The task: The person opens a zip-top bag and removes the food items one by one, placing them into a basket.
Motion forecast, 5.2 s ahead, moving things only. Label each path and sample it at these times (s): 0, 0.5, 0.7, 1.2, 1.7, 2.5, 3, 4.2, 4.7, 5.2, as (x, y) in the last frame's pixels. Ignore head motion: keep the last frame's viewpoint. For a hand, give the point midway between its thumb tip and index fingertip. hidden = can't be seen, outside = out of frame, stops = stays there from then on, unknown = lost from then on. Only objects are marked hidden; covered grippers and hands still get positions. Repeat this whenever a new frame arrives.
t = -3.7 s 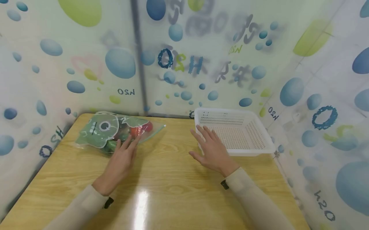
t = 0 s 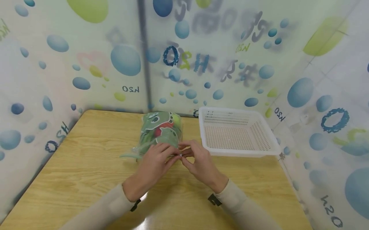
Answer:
left hand: (177, 156) (176, 155) (175, 155) (169, 155) (163, 154) (142, 151) (133, 151) (137, 154) (158, 153) (162, 155)
right hand: (176, 152) (177, 152) (176, 152) (180, 149) (179, 153) (189, 149) stops

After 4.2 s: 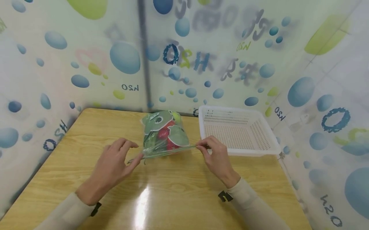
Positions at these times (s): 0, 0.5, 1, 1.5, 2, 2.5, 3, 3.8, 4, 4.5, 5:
green dinosaur-print zip-top bag: (165, 134) (166, 134) (165, 133) (165, 133) (165, 133) (165, 134) (162, 140) (158, 142) (158, 142) (154, 143) (150, 143)
dark green lime: hidden hidden hidden hidden hidden (167, 155) (169, 157) (170, 155) (170, 154) (170, 151) (172, 146)
round red fruit: (172, 144) (172, 145) (172, 145) (173, 146) (175, 147) (177, 148) (177, 147) (178, 142) (178, 141) (178, 139) (172, 140)
left hand: (136, 153) (157, 152) (162, 154) (163, 151) (168, 145) (166, 141) (160, 139) (158, 139) (159, 138) (153, 138) (149, 139)
right hand: (194, 146) (192, 147) (192, 147) (192, 147) (190, 151) (171, 160) (171, 157) (166, 154) (164, 153) (166, 150) (168, 145)

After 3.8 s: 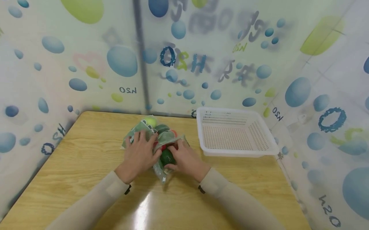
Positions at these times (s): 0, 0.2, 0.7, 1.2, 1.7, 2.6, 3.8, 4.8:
green dinosaur-print zip-top bag: (156, 144) (156, 144) (152, 146) (148, 145) (147, 145) stops
dark green lime: (167, 157) (168, 156) (167, 153) (169, 148) (194, 129) (238, 124) (241, 131) (241, 131)
round red fruit: (175, 144) (176, 143) (176, 140) (170, 142) (163, 143) stops
left hand: (156, 141) (156, 140) (151, 140) (146, 141) (143, 141) (139, 138) (144, 141) (145, 138)
right hand: (163, 156) (162, 155) (163, 152) (166, 147) (192, 130) (237, 125) (230, 120) (169, 140)

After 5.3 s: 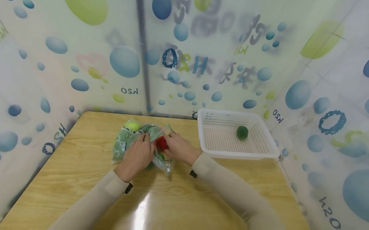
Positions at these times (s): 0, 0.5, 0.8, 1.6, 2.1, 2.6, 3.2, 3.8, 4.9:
round red fruit: (164, 144) (163, 145) (162, 146) (166, 145) (175, 139) (189, 129) (213, 118) (228, 120) (230, 128)
right hand: (161, 144) (158, 144) (156, 147) (159, 146) (168, 140) (183, 130) (207, 120) (224, 121) (227, 127)

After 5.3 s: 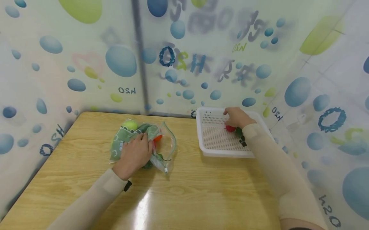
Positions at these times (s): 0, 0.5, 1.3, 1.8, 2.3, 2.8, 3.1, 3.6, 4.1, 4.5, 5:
orange persimmon: (157, 139) (157, 139) (157, 139) (154, 136) (153, 135) (154, 136) (156, 137) (156, 138) (157, 139) (160, 137) (171, 132)
right hand: (221, 119) (204, 120) (162, 141) (152, 136) (150, 137) (153, 136) (153, 136) (152, 138) (152, 140) (153, 138) (165, 132)

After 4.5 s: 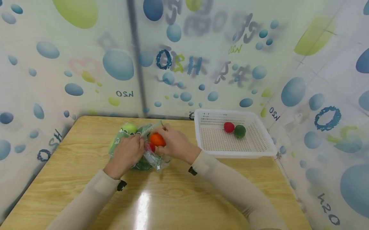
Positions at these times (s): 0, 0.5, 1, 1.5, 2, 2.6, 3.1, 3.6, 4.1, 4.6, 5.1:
orange persimmon: (158, 139) (169, 134) (191, 125) (210, 119) (217, 123) (215, 125) (210, 134) stops
right hand: (152, 140) (163, 134) (185, 124) (205, 118) (213, 122) (213, 124) (213, 120) (196, 121) (163, 138) (147, 145) (145, 145)

